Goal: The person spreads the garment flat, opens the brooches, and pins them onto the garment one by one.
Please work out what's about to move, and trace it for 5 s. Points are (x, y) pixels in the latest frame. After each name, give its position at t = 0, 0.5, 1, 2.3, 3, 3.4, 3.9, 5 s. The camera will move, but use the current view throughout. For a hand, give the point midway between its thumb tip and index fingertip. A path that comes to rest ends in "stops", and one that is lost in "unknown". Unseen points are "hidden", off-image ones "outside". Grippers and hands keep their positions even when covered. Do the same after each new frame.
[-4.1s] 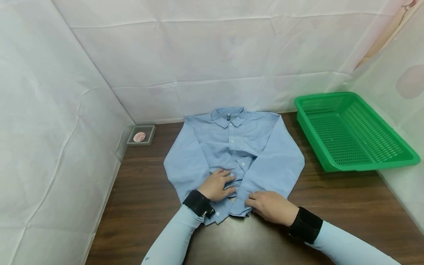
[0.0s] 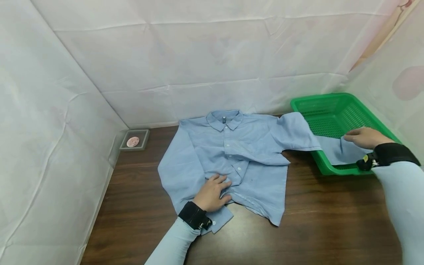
left hand: (231, 190) (231, 191) (231, 191) (209, 213) (179, 195) (148, 185) (159, 183) (187, 189)

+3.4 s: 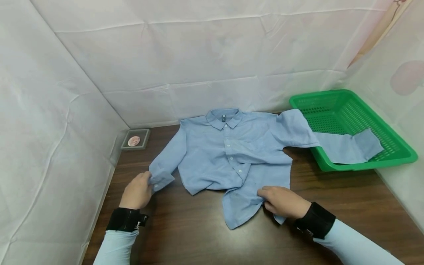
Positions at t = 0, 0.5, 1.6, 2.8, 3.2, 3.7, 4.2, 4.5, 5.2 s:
light blue button-up shirt: (232, 163) (233, 165) (234, 165) (234, 179) (234, 182) stops
left hand: (149, 184) (160, 181) (188, 187) (182, 217) (175, 203) (175, 226) (171, 221) (184, 187) (204, 155)
right hand: (264, 205) (268, 214) (292, 191) (292, 199) (294, 192) (296, 197) (309, 228) (296, 190) (261, 142)

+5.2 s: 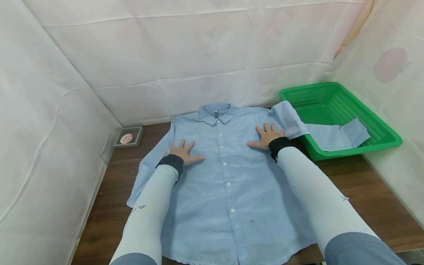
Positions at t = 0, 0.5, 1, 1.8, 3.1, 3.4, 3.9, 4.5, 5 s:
left hand: (197, 149) (196, 150) (197, 150) (199, 151) (155, 200) (156, 214) (156, 210) (131, 171) (98, 128)
right hand: (253, 135) (254, 134) (254, 134) (237, 152) (241, 157) (241, 157) unknown

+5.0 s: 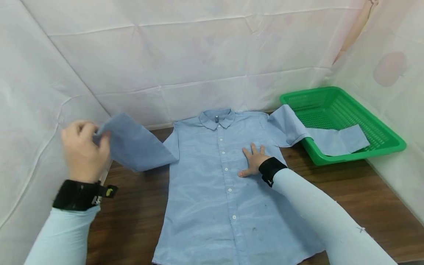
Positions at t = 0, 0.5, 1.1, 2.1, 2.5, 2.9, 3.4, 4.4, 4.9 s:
left hand: (98, 133) (34, 117) (51, 160) (33, 170) (76, 165) (109, 177) (111, 188) (112, 200) (117, 224)

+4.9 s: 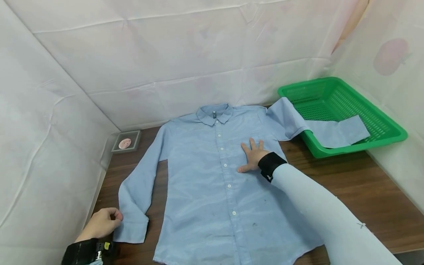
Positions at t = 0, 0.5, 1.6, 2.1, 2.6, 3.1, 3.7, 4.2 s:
left hand: (116, 224) (109, 224) (186, 171) (194, 168) (192, 167) (148, 141) (128, 144) (129, 145)

